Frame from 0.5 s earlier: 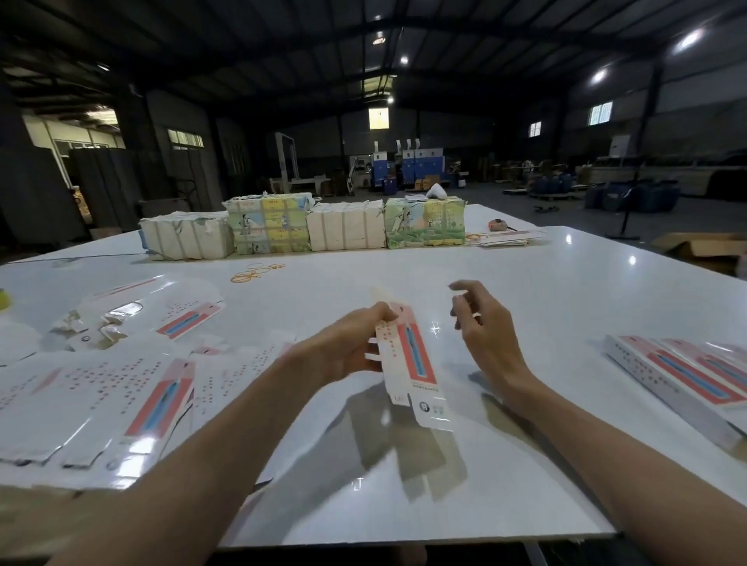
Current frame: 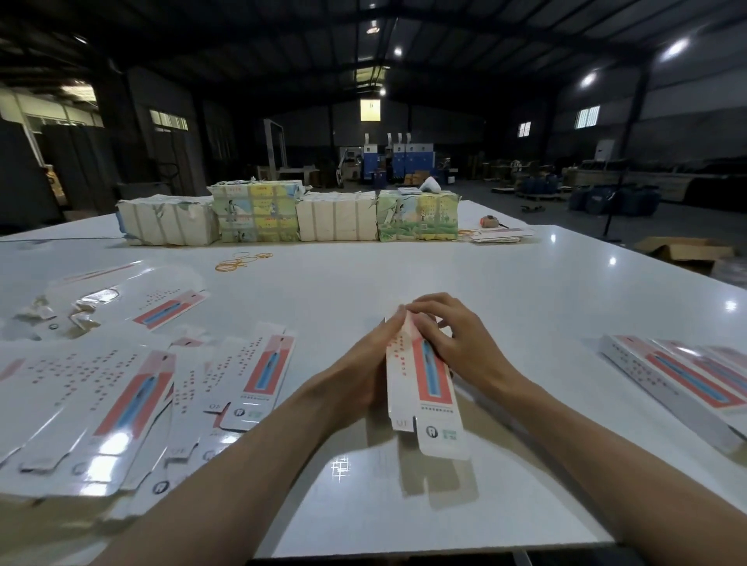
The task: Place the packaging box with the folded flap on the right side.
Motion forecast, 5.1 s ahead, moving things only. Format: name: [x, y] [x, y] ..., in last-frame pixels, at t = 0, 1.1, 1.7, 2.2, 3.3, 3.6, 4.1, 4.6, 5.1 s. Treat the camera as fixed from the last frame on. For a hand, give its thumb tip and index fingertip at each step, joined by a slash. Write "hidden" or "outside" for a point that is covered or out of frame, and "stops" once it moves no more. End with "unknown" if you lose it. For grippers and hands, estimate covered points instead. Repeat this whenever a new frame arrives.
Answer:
white and red toothbrush packaging box: [425, 376] [406, 376] [395, 362] [407, 354] [407, 373] [406, 376] [407, 378] [407, 381] [398, 376]
left hand: [411, 309]/[427, 341] [409, 296]/[445, 345] [382, 295]/[421, 326] [390, 288]/[379, 267] [450, 351]/[417, 296] [452, 354]/[422, 298] [448, 364]/[419, 292] [452, 366]/[430, 293] [443, 348]/[413, 294]
right hand: [417, 316]/[405, 310] [431, 295]/[418, 320] [411, 306]/[413, 282] [417, 298]/[425, 270] [442, 289]/[432, 286] [446, 298]/[433, 293] [441, 292]/[433, 295] [444, 296]/[433, 299] [425, 300]/[421, 302]

